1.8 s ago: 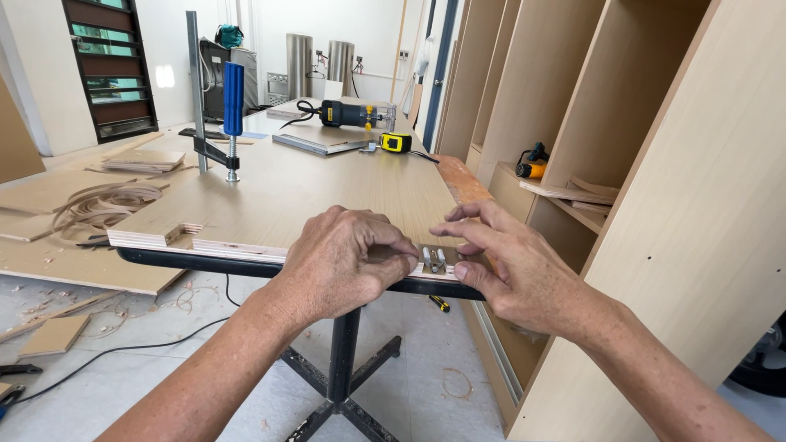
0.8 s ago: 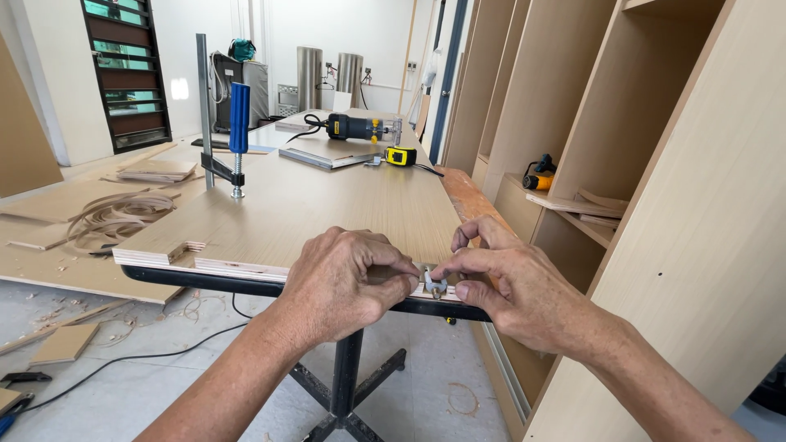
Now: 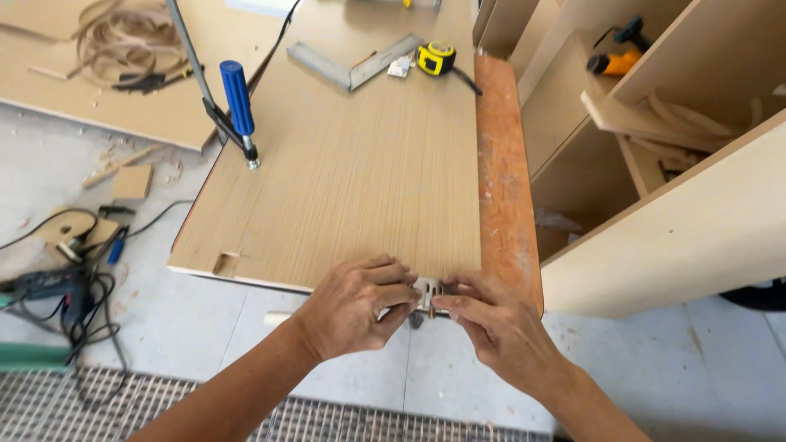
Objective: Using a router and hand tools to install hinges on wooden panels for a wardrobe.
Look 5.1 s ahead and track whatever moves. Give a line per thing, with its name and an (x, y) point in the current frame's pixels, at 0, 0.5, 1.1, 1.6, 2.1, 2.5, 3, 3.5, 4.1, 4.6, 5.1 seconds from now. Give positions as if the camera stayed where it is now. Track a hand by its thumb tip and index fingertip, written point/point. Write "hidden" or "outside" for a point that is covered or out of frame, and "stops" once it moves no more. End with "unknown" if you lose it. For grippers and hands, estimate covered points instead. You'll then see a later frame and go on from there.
metal hinge plate with white roller: (427, 295) (431, 302) (435, 304) (435, 315) (434, 324) (430, 323) (432, 316) (430, 315) (429, 321) (434, 323) (433, 316)
left hand: (404, 307)/(409, 301) (407, 303)/(414, 298) (408, 306)/(415, 301) (411, 305)/(420, 294) (422, 304)/(426, 286) (430, 300)/(421, 285) (417, 306)/(422, 289) (418, 306)/(420, 292) (416, 310)/(420, 291) (416, 313)/(421, 294) (420, 304)/(415, 293)
right hand: (451, 315)/(436, 300) (461, 319)/(435, 300) (454, 313)/(439, 270) (457, 306)/(457, 273) (460, 305)/(458, 283) (455, 301)/(454, 281) (455, 302)/(454, 282) (456, 301)/(451, 287) (465, 316)/(436, 283) (455, 310)/(438, 291) (458, 312)/(440, 292)

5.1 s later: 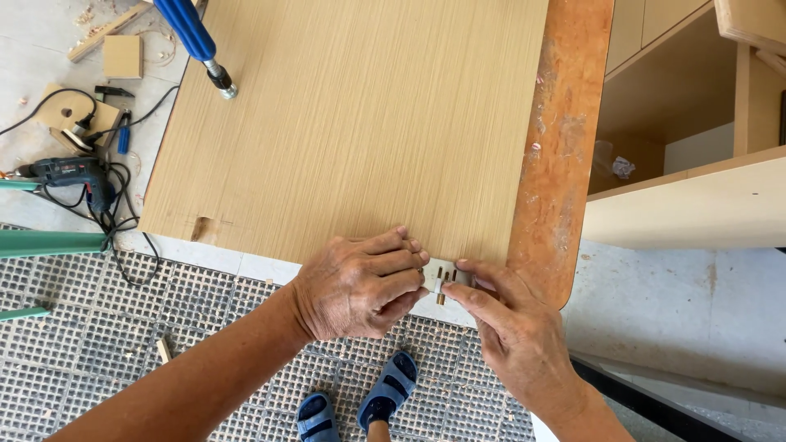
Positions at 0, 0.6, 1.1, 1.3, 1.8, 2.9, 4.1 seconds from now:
metal hinge plate with white roller: (443, 276) (438, 281) (427, 290) (428, 223) outside stops
bar clamp with blue handle: (200, 45) (200, 45) (200, 45) (200, 45) (200, 45) outside outside
left hand: (420, 296)/(415, 283) (416, 301)/(424, 285) (400, 317)/(389, 311) (379, 257)/(382, 215) outside outside outside
right hand: (467, 308)/(448, 285) (463, 313)/(446, 268) (452, 296)/(440, 276) (460, 218)/(454, 204) outside (160, 1)/(191, 17) outside

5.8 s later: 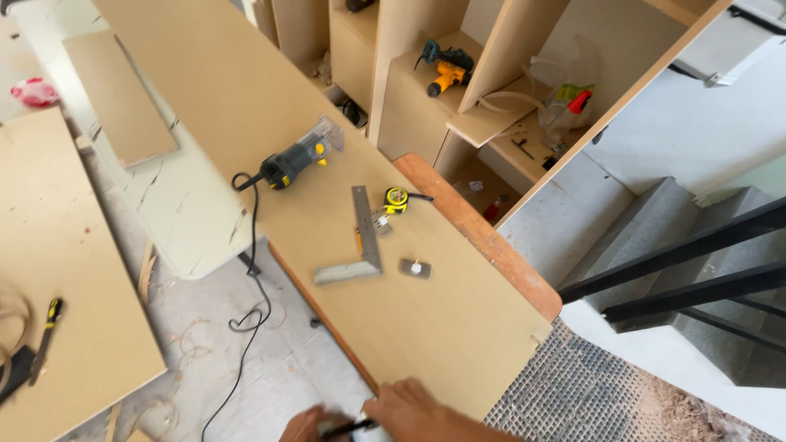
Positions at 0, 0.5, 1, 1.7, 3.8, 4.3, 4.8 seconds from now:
metal hinge plate with white roller: (415, 268) (415, 268) (415, 268) (418, 242) hidden (525, 132) (527, 131)
bar clamp with blue handle: (344, 428) (410, 378) (460, 340) (436, 276) stops
orange pencil: (359, 241) (359, 241) (359, 241) (366, 209) hidden hidden hidden

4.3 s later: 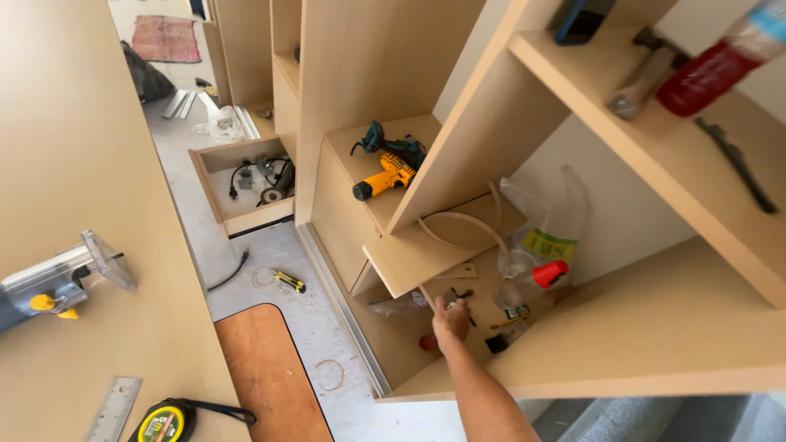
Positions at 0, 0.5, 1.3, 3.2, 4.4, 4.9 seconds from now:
metal hinge plate with white roller: (450, 298) (468, 288) (495, 271) stops
steel try square: (114, 411) (114, 411) outside (717, 239) hidden hidden
yellow and black tape measure: (165, 424) (165, 424) outside hidden hidden hidden
right hand: (439, 296)/(456, 302) (442, 285)/(465, 264) outside outside/(628, 418) (355, 382)/(333, 374) outside

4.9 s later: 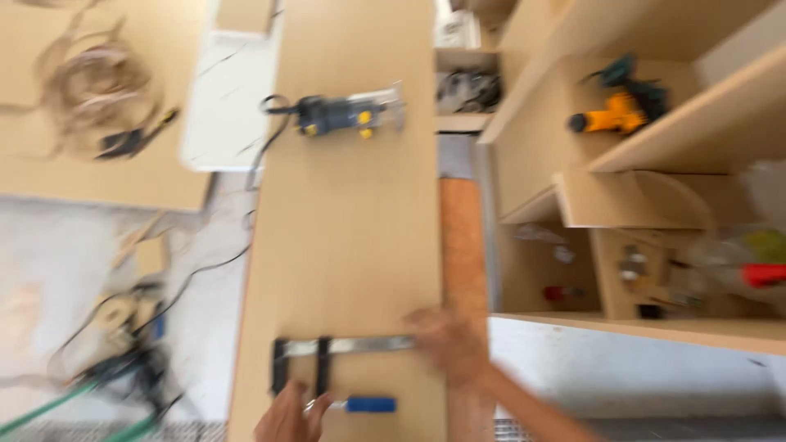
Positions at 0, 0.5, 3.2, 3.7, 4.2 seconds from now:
bar clamp with blue handle: (329, 366) (205, 415) hidden hidden hidden
grey and yellow trim router: (344, 114) (344, 114) (267, 37) outside hidden
left hand: (317, 395)/(292, 387) outside/(176, 441) (263, 68)/(264, 57) outside unknown
right hand: (414, 339)/(406, 324) (256, 441)/(253, 416) unknown

